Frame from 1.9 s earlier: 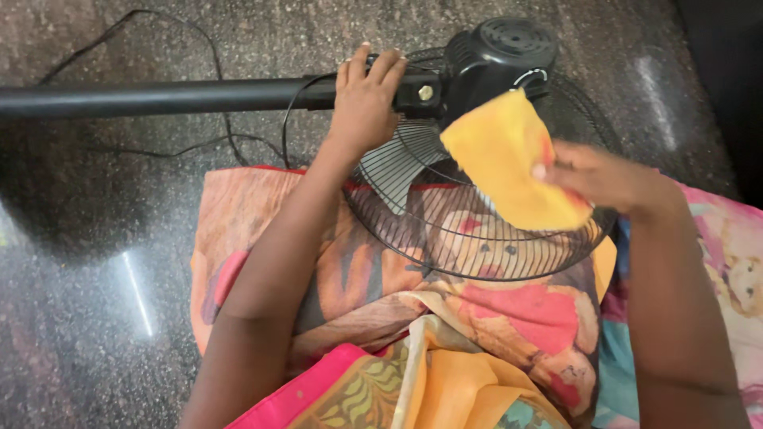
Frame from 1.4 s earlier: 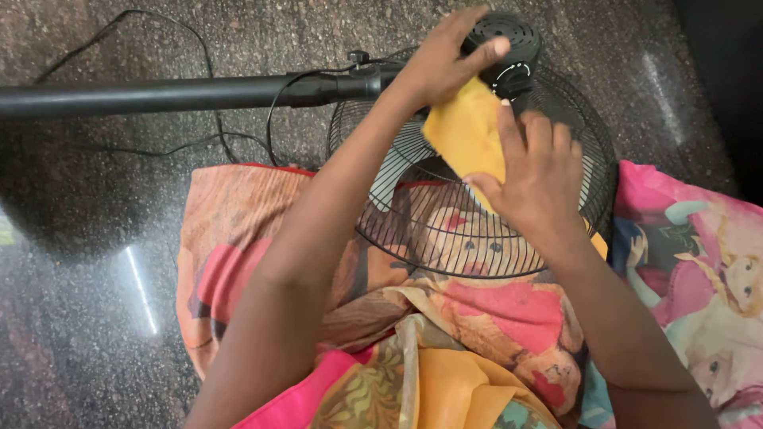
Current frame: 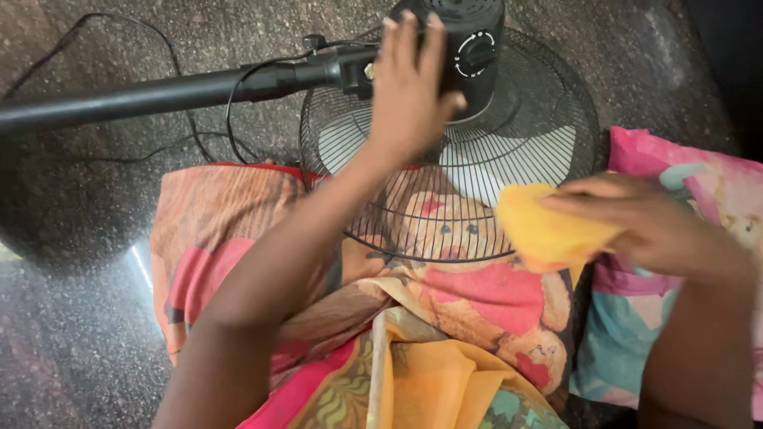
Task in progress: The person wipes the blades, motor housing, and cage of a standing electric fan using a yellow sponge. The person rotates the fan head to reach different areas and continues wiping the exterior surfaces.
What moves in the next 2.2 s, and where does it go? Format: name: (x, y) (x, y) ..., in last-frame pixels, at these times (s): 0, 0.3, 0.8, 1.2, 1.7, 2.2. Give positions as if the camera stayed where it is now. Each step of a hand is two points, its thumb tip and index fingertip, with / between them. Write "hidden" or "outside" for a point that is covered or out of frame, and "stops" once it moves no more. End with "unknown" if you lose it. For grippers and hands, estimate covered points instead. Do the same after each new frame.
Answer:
black standing electric fan: (447, 107) (447, 110) (434, 108) (441, 108) (429, 115) (420, 50)
yellow sponge: (551, 226) (629, 128) (598, 100) (625, 102) (689, 106) (755, 119)
left hand: (460, 94)/(428, 19) (484, 211)/(467, 179) (473, 264)/(485, 182) (459, 250)/(487, 210) (419, 250)/(446, 199) (378, 116)/(449, 42)
right hand: (598, 234)/(548, 200) (625, 160)/(644, 95) (609, 109)/(594, 101) (630, 111)/(610, 104) (701, 117)/(663, 107) (758, 89)/(705, 72)

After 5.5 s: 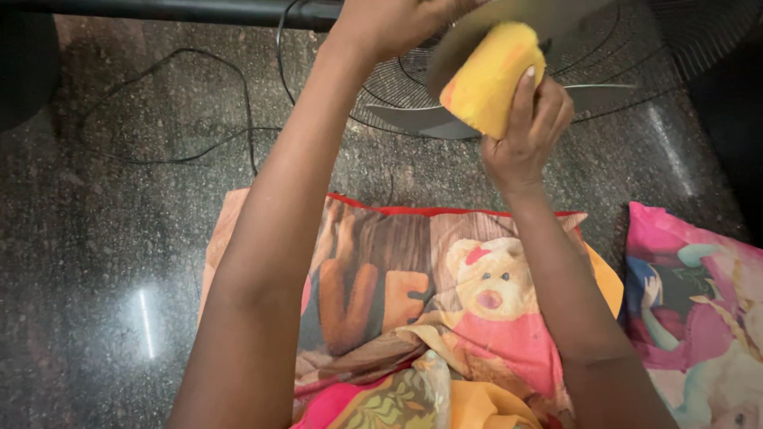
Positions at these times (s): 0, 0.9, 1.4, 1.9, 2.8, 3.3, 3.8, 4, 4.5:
black standing electric fan: (489, 24) (509, 48) (506, 49) (503, 51) (535, 26) (537, 56) (530, 50) (513, 50) (526, 47)
yellow sponge: (491, 79) (414, 140) (561, 154) (547, 182) (526, 152) (498, 182) (460, 91) (416, 154) (574, 102)
left hand: (470, 1)/(447, 5) (463, 29)/(434, 6) unknown
right hand: (496, 112)/(528, 79) (446, 169)/(429, 118) (566, 165)/(591, 136) (558, 195)/(563, 161) (523, 179)/(552, 127) (506, 199)/(524, 143) (483, 122)/(484, 79) (444, 171)/(426, 127) (555, 138)/(611, 87)

